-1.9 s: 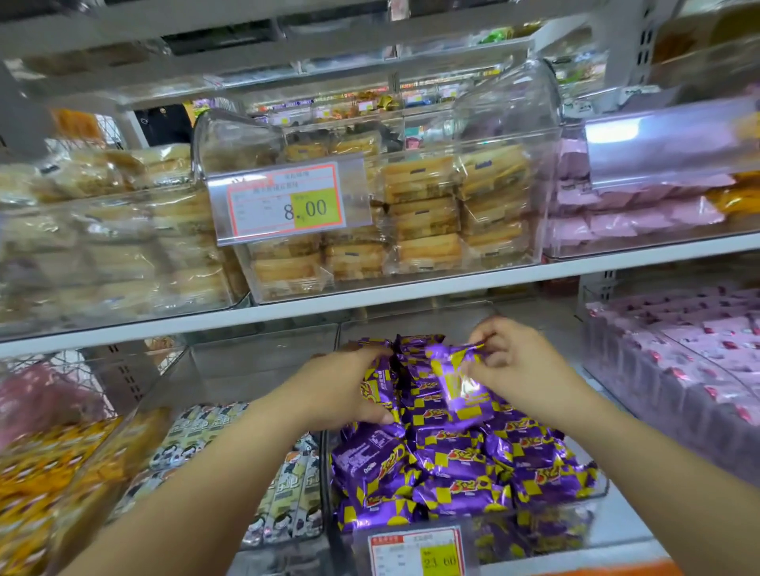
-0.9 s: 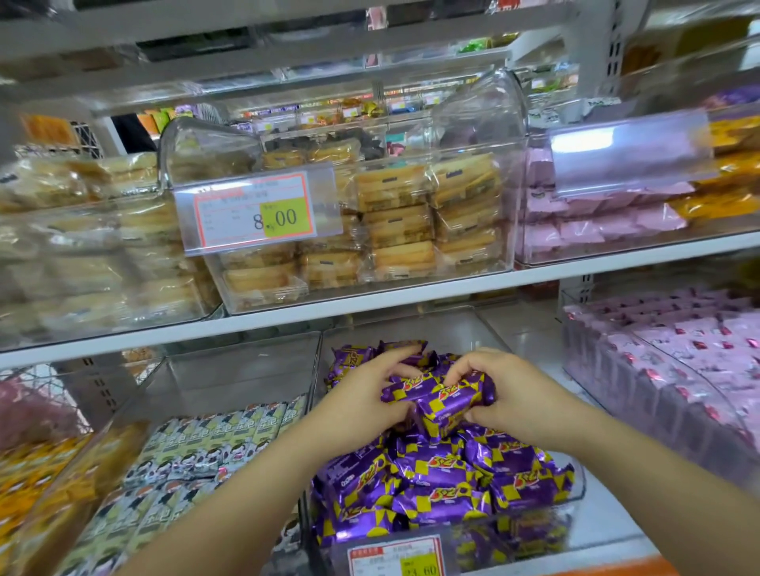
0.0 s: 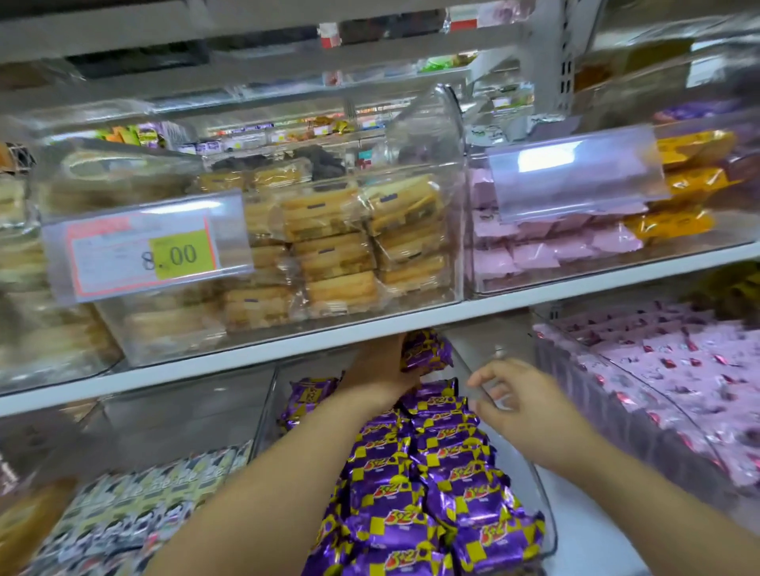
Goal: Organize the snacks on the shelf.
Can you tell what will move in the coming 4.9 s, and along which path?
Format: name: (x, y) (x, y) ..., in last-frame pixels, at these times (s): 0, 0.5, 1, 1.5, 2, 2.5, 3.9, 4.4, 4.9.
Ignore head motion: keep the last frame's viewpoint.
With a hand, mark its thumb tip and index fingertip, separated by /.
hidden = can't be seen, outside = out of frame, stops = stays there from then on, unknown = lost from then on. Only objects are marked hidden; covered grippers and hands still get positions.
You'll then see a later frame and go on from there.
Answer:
purple and yellow snack packet: (425, 353) (436, 357) (436, 375) (425, 376) stops
purple and yellow snack packet: (422, 340) (436, 341) (432, 365) (426, 365) hidden hidden hidden hidden hidden
purple and yellow snack packet: (308, 399) (308, 399) (308, 399) (308, 399) (336, 406) (377, 416) (565, 485) (559, 503) (502, 511)
left hand: (426, 365)/(415, 319) (430, 361)/(437, 320) (438, 386)/(428, 360) (417, 384)/(408, 369) (341, 415)/(333, 386) (377, 444)/(375, 388) (482, 555)/(466, 494) (475, 562)/(467, 512) (482, 548)/(456, 507)
right hand: (468, 400)/(466, 389) (462, 399)/(460, 390) (461, 401)/(460, 395) (466, 408)/(459, 399) (432, 524)/(426, 490) (453, 462)/(449, 407) (564, 499)/(538, 448) (558, 510)/(524, 468) (518, 516)/(500, 472)

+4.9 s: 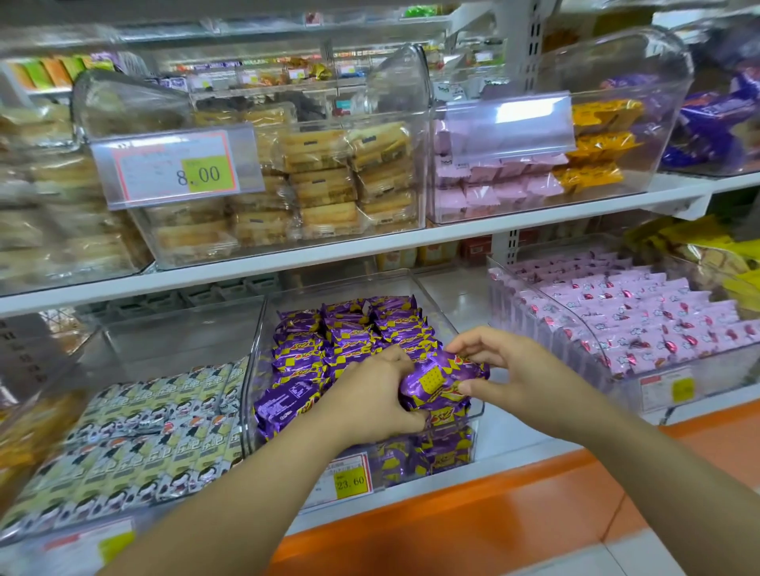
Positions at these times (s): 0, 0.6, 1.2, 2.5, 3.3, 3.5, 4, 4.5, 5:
purple and yellow snack packet: (443, 379) (449, 392) (438, 361) (429, 314) (424, 375) (378, 383) (360, 395) (290, 415) (281, 421)
purple and yellow snack packet: (286, 404) (286, 404) (286, 404) (286, 404) (286, 404) (282, 408) (254, 378) (187, 369) (188, 376)
left hand: (429, 417)/(413, 394) (422, 415)/(422, 375) (381, 334)/(357, 326) (393, 324)/(385, 302) (331, 417)/(323, 349) (296, 431)/(306, 361) (277, 401)/(269, 338) (230, 384)/(209, 339) (227, 389)/(209, 341)
right hand: (455, 388)/(443, 354) (457, 396)/(442, 374) (451, 370)/(442, 345) (441, 328)/(437, 297) (426, 383)/(406, 356) (387, 388)/(367, 357) (347, 418)/(338, 364) (262, 441)/(271, 378) (258, 446)/(263, 377)

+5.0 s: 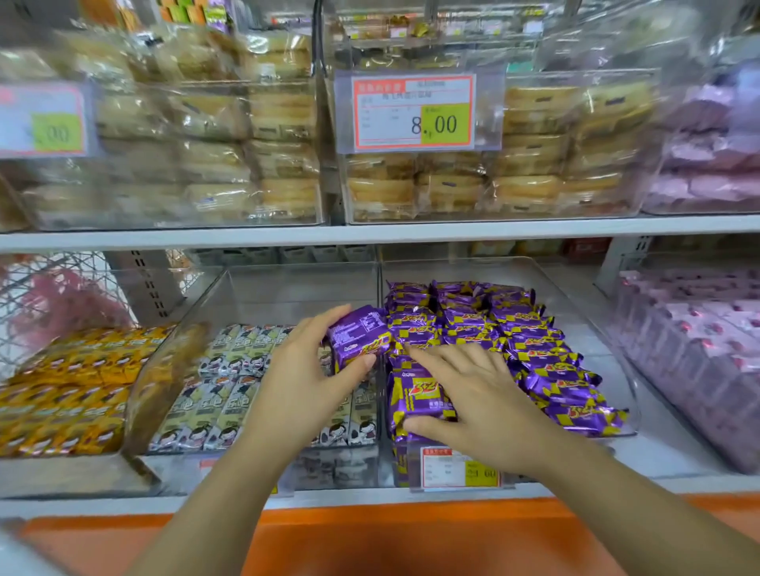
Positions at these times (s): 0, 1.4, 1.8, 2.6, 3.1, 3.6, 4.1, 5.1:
purple and yellow snack packet: (360, 336) (373, 308) (377, 310) (419, 321) (420, 330) (421, 338) stops
left hand: (371, 353)/(356, 302) (386, 324)/(370, 281) (390, 325)/(372, 282) (434, 338)/(415, 286) (543, 378)/(534, 363) (574, 427)/(579, 423) (570, 423)/(575, 420) (495, 422)/(478, 407)
right hand: (408, 418)/(397, 347) (416, 310)/(433, 291) (467, 302)/(477, 301) (533, 301)/(517, 293) (579, 427)/(568, 409) (616, 403)/(601, 395) (624, 467)/(592, 464) (548, 452)/(508, 372)

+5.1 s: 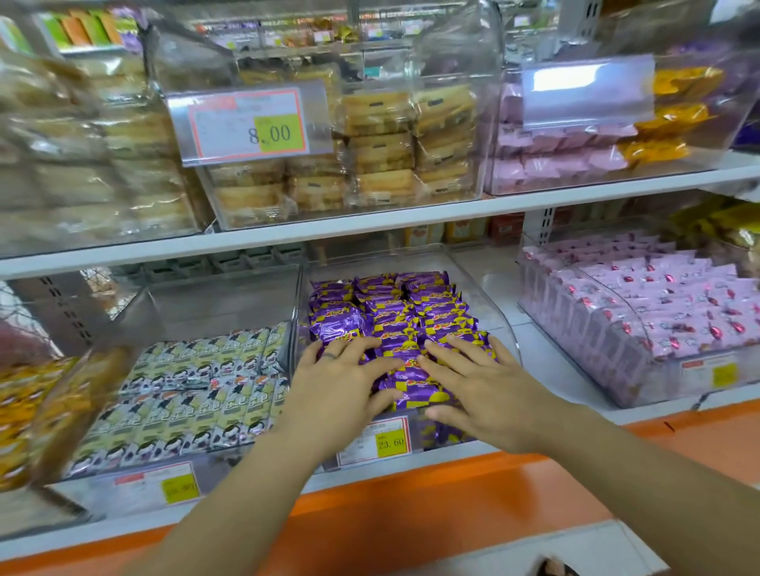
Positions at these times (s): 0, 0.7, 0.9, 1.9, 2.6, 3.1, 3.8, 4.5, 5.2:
purple and yellow snack packet: (333, 374) (333, 374) (333, 374) (337, 382) (339, 388) hidden hidden hidden (339, 377)
purple and yellow snack packet: (337, 325) (337, 325) (338, 332) (408, 365) (403, 383) hidden hidden hidden (405, 368)
left hand: (398, 396)/(390, 387) (324, 396)/(328, 334) (332, 396)/(338, 341) (348, 391)/(346, 355) (353, 401)/(349, 362) (368, 393)/(362, 356) (415, 395)/(415, 369) (406, 394)/(408, 368) (343, 302)/(349, 284)
right hand: (430, 413)/(414, 350) (362, 338)/(337, 300) (341, 348)/(324, 318) (395, 384)/(373, 339) (393, 401)/(372, 368) (376, 377)/(373, 339) (429, 366)/(435, 337) (412, 344)/(426, 339) (399, 297)/(407, 274)

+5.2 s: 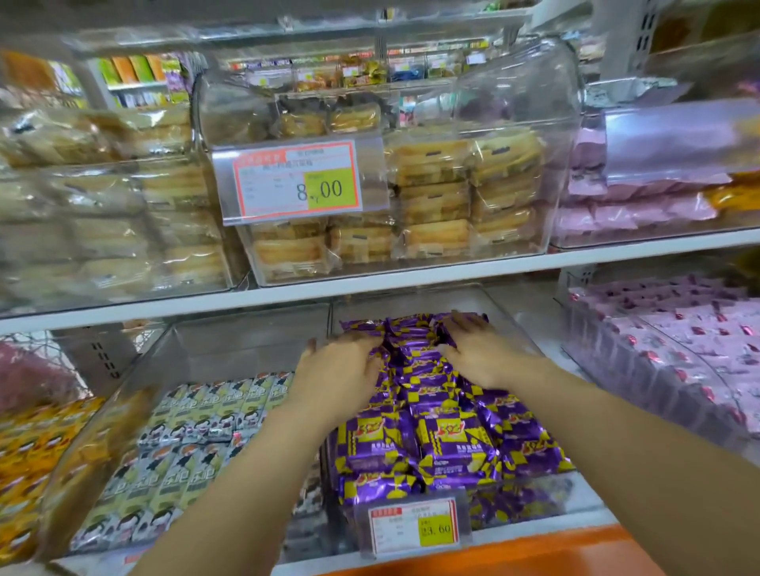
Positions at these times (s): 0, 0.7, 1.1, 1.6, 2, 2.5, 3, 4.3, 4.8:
left hand: (378, 351)/(384, 329) (355, 341)/(375, 330) (363, 343)/(379, 331) (399, 421)/(403, 385) (393, 436)/(389, 413) (262, 481)/(276, 441) (311, 412)/(312, 384) (0, 504)/(36, 475) (122, 429)/(143, 406)
right hand: (436, 344)/(443, 317) (394, 353)/(388, 335) (414, 375)/(403, 353) (412, 442)/(403, 389) (433, 440)/(410, 366) (305, 492)/(306, 478) (304, 423)/(296, 383) (25, 487)/(32, 453) (60, 442)/(66, 413)

